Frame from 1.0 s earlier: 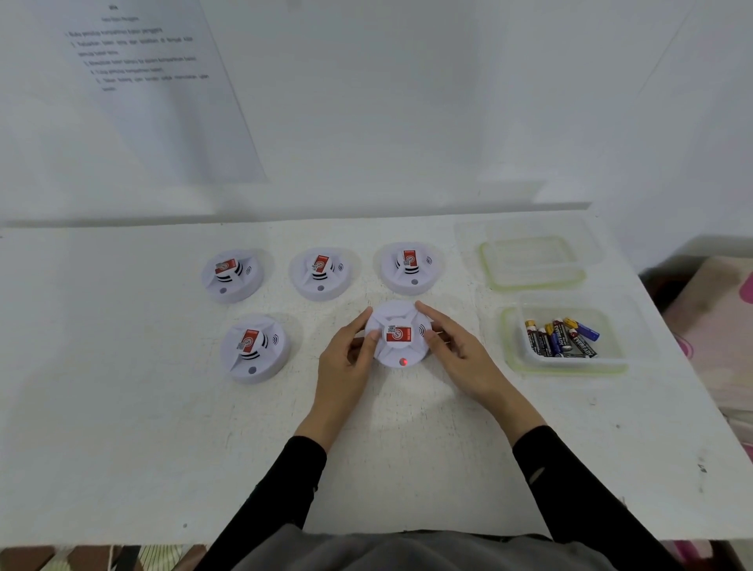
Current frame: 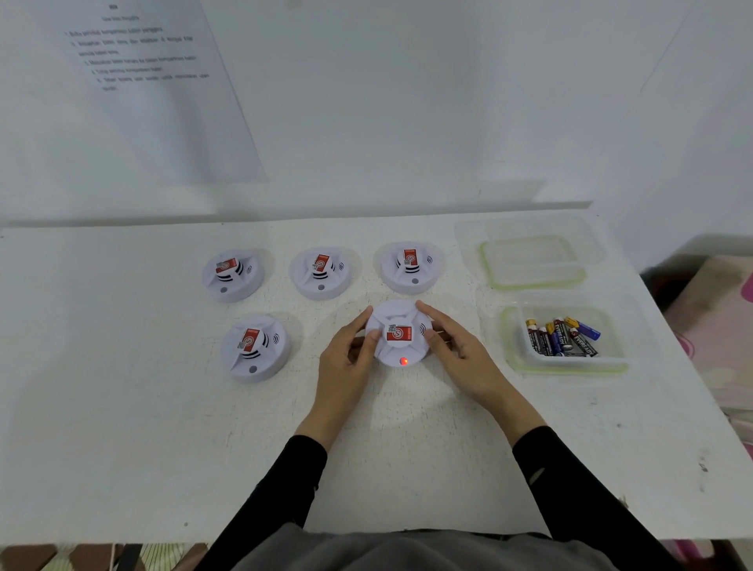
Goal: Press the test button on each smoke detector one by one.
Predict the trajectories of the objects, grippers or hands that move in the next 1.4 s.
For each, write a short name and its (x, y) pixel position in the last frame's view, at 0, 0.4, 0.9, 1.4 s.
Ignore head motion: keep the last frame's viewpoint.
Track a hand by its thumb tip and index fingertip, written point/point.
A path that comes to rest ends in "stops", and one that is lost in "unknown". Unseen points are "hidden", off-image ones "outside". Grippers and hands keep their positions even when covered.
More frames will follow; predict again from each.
white round smoke detector with red label: (399, 334) (398, 333) (367, 340) (366, 342)
left hand: (373, 334)/(369, 308) (372, 332)/(365, 307) (344, 335)/(344, 322) (342, 336)/(340, 324)
right hand: (428, 330)/(418, 304) (426, 331)/(425, 306) (396, 336)/(396, 325) (394, 339)/(395, 327)

